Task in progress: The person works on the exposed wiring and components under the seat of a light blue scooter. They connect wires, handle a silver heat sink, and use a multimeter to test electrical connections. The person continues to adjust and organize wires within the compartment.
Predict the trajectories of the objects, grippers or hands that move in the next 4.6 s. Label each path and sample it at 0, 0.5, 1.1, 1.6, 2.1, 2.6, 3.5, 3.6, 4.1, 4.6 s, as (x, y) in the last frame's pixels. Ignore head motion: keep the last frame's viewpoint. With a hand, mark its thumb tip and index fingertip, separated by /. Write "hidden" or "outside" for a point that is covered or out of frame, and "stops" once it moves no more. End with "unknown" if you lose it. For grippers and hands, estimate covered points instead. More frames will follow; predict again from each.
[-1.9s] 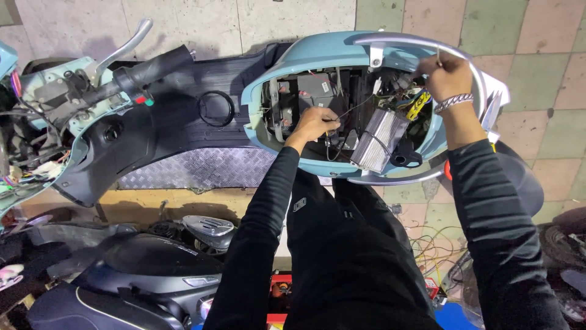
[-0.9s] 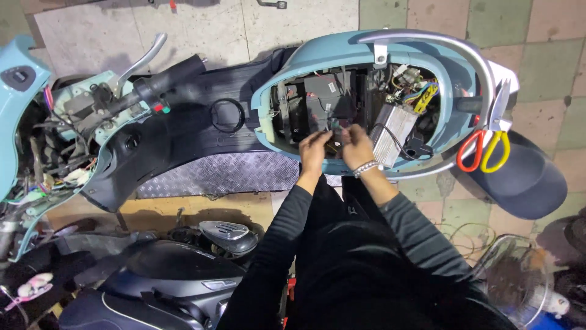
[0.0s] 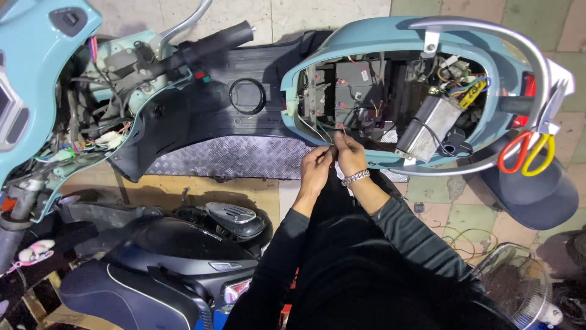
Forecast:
silver finned controller box: (428, 127) (428, 127) (428, 127) (428, 127) (428, 127) (428, 127) (429, 128) (425, 131) (398, 130) (390, 132)
black throttle grip with cable: (455, 141) (455, 141) (451, 145) (460, 195) (305, 146) (255, 116) (273, 100) stops
yellow terminal block with wires: (472, 93) (472, 93) (472, 93) (472, 93) (472, 93) (472, 93) (472, 93) (472, 93) (463, 97) (448, 96)
thin black wire: (334, 145) (292, 148) hidden hidden hidden hidden hidden hidden hidden hidden
left hand: (335, 153)/(334, 148) (275, 148)/(279, 147) (303, 122)/(301, 115) (389, 183)/(398, 128) (276, 151)/(280, 141) (269, 123)/(254, 125) (321, 95)/(321, 85) (363, 99)/(365, 94) (426, 129)/(407, 112) (413, 136)/(402, 117)
right hand: (334, 135)/(332, 138) (303, 146)/(310, 141) (433, 161)/(466, 131) (446, 205)/(504, 180) (308, 172)/(333, 139) (303, 181)/(307, 164) (403, 144)/(439, 134) (404, 144)/(451, 138) (437, 136)/(449, 130) (452, 103)/(451, 104)

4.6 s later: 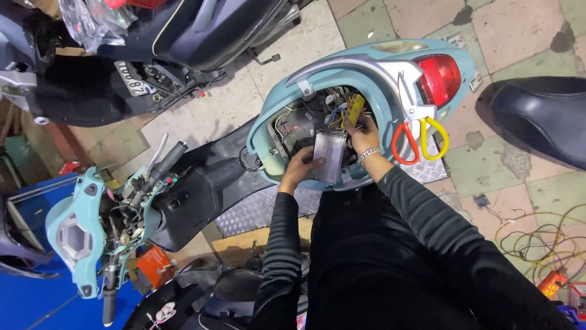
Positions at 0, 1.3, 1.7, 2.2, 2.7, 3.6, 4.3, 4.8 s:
silver finned controller box: (328, 157) (350, 156) (333, 159) (339, 154) stops
left hand: (326, 160)/(319, 146) (338, 112)/(329, 101) (303, 153)/(301, 151) (288, 173)/(289, 170) (323, 156)/(322, 137) (326, 144)/(327, 129) (319, 148)/(321, 135) (309, 131)/(309, 124)
right hand: (345, 120)/(356, 117) (353, 134)/(365, 122) (323, 149)/(325, 129) (294, 191)/(291, 183) (297, 202)/(298, 196) (299, 209)/(301, 203) (296, 208)/(298, 202) (316, 175)/(318, 172)

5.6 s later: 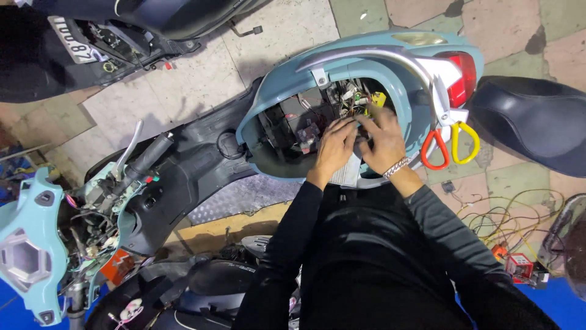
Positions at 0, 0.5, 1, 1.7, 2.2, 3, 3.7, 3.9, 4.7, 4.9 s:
wires with white plug connectors: (349, 92) (341, 90) (327, 116) (340, 111) (342, 114) (343, 108) (342, 118) (342, 118) (342, 112) (342, 112)
left hand: (356, 128)/(361, 121) (350, 96)/(347, 93) (329, 111)/(328, 110) (335, 104)/(332, 103) (337, 109)/(333, 107) (337, 98)/(332, 101) (336, 115)/(338, 112) (335, 116)/(337, 112) (338, 106)/(336, 103) (338, 105)/(336, 104)
right hand: (363, 138)/(359, 111) (374, 149)/(376, 132) (372, 147)/(375, 127) (370, 144)/(372, 125) (369, 142)/(372, 124) (369, 141)/(368, 124) (371, 126)/(367, 126) (367, 123)/(369, 126) (364, 127)/(365, 117) (362, 123)/(359, 107)

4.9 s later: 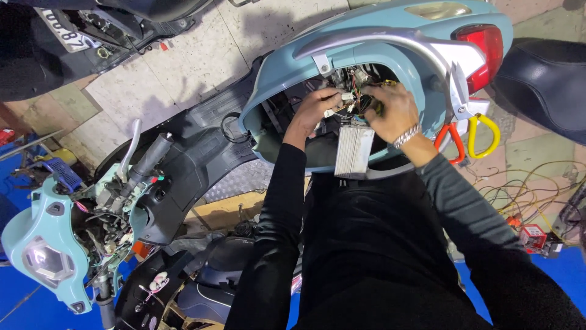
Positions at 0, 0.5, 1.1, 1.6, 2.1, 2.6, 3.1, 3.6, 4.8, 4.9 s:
yellow terminal block with wires: (387, 86) (380, 117) stops
wires with white plug connectors: (346, 97) (348, 92) (344, 92) (348, 95) (351, 97) (347, 105) (350, 107) (343, 109) (359, 110) (360, 109)
left hand: (340, 91)/(340, 88) (343, 88)/(342, 87) (338, 91)/(337, 87) (348, 79)/(350, 85) (358, 96)/(355, 90) (349, 99)/(348, 97) (351, 100)/(351, 96) (340, 100)/(341, 98) (354, 98)/(353, 98) (354, 98)/(353, 99)
right hand: (368, 111)/(364, 93) (359, 92)/(358, 89) (365, 99)/(372, 88) (366, 86)/(368, 82) (358, 87)/(361, 76) (360, 89)/(360, 74) (361, 88)/(359, 83) (368, 78)/(373, 79) (350, 76)/(357, 78) (353, 75)/(359, 76)

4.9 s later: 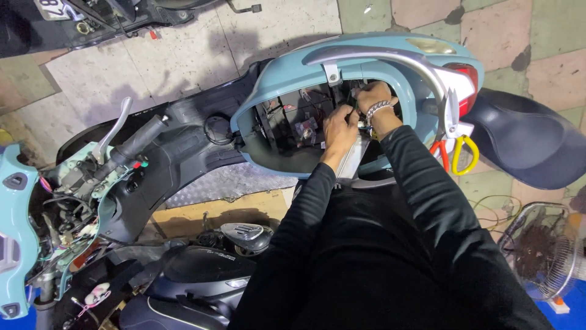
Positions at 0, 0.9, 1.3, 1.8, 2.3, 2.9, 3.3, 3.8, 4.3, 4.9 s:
wires with white plug connectors: (360, 122) (354, 113) (355, 97) (348, 110) (350, 102) (333, 101) (358, 89) stops
left hand: (356, 110)/(353, 111) (351, 107)/(348, 105) (357, 86)/(352, 93) (350, 89)/(344, 97) (347, 109)/(345, 99) (332, 103)/(330, 92) (356, 85)/(350, 94) (354, 83)/(350, 93) (355, 86)/(352, 92) (358, 85)/(353, 87)
right hand: (354, 91)/(358, 93) (352, 99)/(358, 96) (355, 103)/(357, 102) (352, 111)/(354, 109) (360, 100)/(356, 99) (361, 98)/(361, 102) (364, 94)/(364, 100) (362, 98)/(362, 102) (364, 98)/(364, 98) (364, 98)/(364, 96)

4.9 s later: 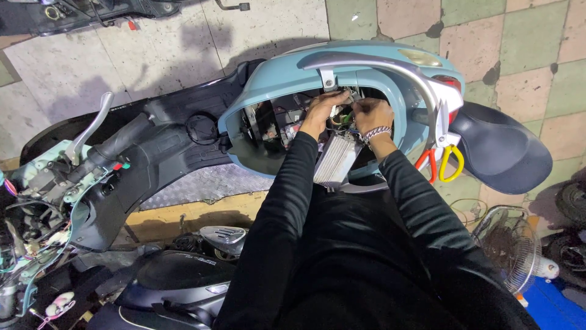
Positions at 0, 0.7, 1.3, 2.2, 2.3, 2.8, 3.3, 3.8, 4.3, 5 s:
wires with white plug connectors: (350, 98) (351, 99) (354, 97) (309, 117) (303, 114) (305, 116) (309, 119) (308, 128) (330, 110) (321, 124)
left hand: (352, 91)/(346, 93) (351, 92)/(346, 94) (354, 91)/(350, 95) (318, 122)/(316, 107) (314, 116)/(311, 105) (314, 119)/(310, 103) (306, 115)/(308, 103) (311, 122)/(307, 117) (339, 114)/(336, 107) (329, 111)/(325, 112)
right hand: (356, 104)/(356, 102) (355, 105)/(355, 104) (355, 106)/(356, 105) (368, 131)/(370, 112) (371, 132)/(372, 113) (373, 134)/(370, 115) (371, 133)/(371, 115) (371, 135)/(370, 116) (377, 141)/(377, 118) (370, 141)/(383, 122)

